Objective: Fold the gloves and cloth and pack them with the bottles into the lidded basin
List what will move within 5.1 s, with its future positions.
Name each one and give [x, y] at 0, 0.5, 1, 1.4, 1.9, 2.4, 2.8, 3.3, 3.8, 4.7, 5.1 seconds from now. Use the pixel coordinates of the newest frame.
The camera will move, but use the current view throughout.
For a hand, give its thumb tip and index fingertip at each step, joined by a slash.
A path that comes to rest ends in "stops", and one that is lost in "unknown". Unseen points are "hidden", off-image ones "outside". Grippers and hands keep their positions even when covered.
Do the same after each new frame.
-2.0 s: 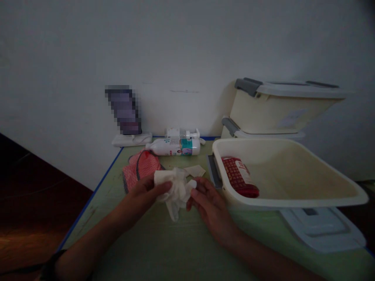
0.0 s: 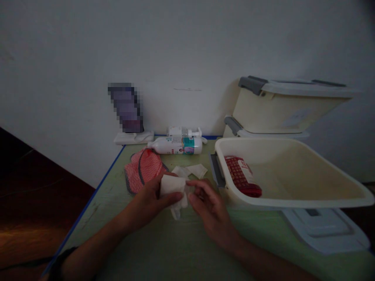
white latex glove: [173, 188] [175, 191] [175, 190] [180, 195] [181, 195] [183, 192] [185, 190] [184, 190] stops
left hand: [183, 194]/[179, 183] [184, 196]/[181, 186] [183, 198]/[177, 188] [187, 209]/[186, 197] [183, 209]/[182, 190] [178, 208]/[178, 191] [173, 205]/[172, 189] [174, 198]/[170, 186] [174, 201]/[175, 197] [179, 197]/[178, 198] [180, 199]/[174, 177]
right hand: [190, 196]/[186, 186] [186, 195]/[187, 196] [185, 199]/[186, 193] [186, 193]/[190, 195] [188, 192]/[196, 198] [189, 190]/[184, 187] [191, 187]/[187, 182] [192, 186]/[189, 180] [190, 189]/[189, 180] [189, 191]/[188, 185] [189, 190]/[188, 182]

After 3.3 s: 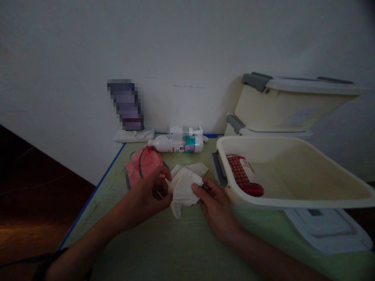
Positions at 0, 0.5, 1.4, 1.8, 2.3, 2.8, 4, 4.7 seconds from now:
white latex glove: [185, 188] [183, 190] [185, 190] [185, 191] [180, 191] [181, 190] [181, 186] [177, 193]
left hand: [175, 196]/[171, 185] [175, 199]/[176, 195] [180, 196]/[179, 196] [181, 198]/[174, 175] [181, 192]/[177, 184] [183, 190]/[181, 188] [177, 197]/[181, 182] [181, 190]/[182, 185]
right hand: [193, 185]/[190, 179] [191, 188]/[190, 179] [190, 189]/[189, 184] [190, 189]/[188, 181] [186, 196]/[184, 185] [189, 190]/[186, 189] [191, 189]/[191, 183] [186, 198]/[186, 182]

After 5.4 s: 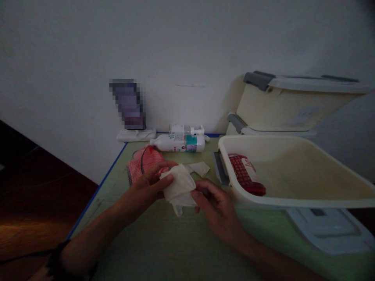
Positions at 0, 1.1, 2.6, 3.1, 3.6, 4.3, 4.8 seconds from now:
white latex glove: [180, 187] [179, 195] [179, 193] [184, 181] [182, 184] [186, 182] [188, 182]
left hand: [175, 176]/[177, 167] [182, 190]/[184, 179] [180, 195]/[176, 177] [186, 196]/[185, 183] [182, 197]/[186, 185] [182, 189]/[185, 183] [184, 189]/[185, 184]
right hand: [193, 193]/[190, 193] [190, 192]/[194, 198] [187, 199]/[188, 186] [190, 194]/[199, 184] [187, 197]/[189, 184] [185, 200]/[186, 179] [185, 197]/[187, 179]

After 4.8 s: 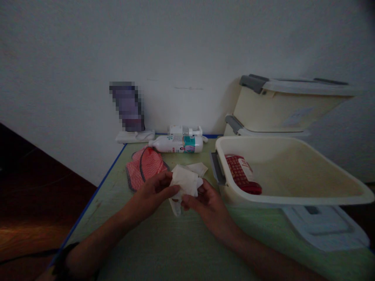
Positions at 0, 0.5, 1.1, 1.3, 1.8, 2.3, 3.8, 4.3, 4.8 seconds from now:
white latex glove: [186, 182] [185, 182] [184, 192] [180, 194] [198, 144] [294, 114] [248, 166] hidden hidden
left hand: [182, 189]/[183, 184] [183, 199]/[180, 179] [179, 205]/[181, 183] [173, 211]/[173, 192] [203, 171]/[188, 148] [280, 142]/[276, 120] unknown
right hand: [184, 197]/[186, 180] [186, 194]/[182, 183] [187, 189]/[182, 190] [181, 196]/[176, 191] [199, 151]/[199, 139] [304, 117]/[285, 111] [254, 168]/[249, 166] [262, 183]/[261, 180] [263, 167]/[263, 166]

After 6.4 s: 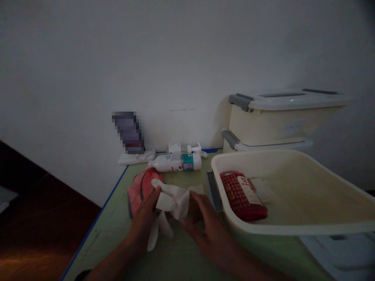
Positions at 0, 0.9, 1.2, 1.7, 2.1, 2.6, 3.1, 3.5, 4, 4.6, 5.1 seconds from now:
white latex glove: [171, 205] [171, 240] [170, 233] [176, 232] [173, 229] [176, 227] [178, 231] [179, 225] [176, 237] [178, 236] [181, 236]
right hand: [185, 224]/[188, 197] [190, 229]/[189, 228] [189, 227]/[188, 225] [185, 225]/[186, 212] [190, 222]/[182, 216] [192, 218]/[187, 196] [189, 221]/[190, 217] [195, 209]/[190, 204] [182, 231]/[188, 216] [186, 228]/[190, 213] [194, 211]/[191, 200]

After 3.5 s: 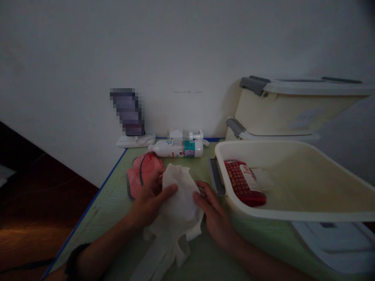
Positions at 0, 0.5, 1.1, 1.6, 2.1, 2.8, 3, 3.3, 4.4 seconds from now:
white latex glove: [178, 207] [175, 218] [177, 217] [180, 217] [179, 220] [175, 219] [174, 221] [173, 230] [174, 228]
left hand: [179, 186]/[175, 173] [180, 192]/[177, 189] [180, 189]/[177, 181] [176, 187]/[174, 185] [176, 190]/[176, 190] [166, 186]/[163, 188] [169, 191]/[170, 195] [173, 200]/[176, 206] [177, 195]/[174, 193]
right hand: [194, 193]/[190, 189] [181, 212]/[187, 199] [186, 210]/[189, 197] [194, 195]/[191, 185] [190, 204]/[194, 203] [189, 216]/[191, 208] [188, 220]/[191, 209] [186, 215]/[182, 206] [184, 215]/[189, 213]

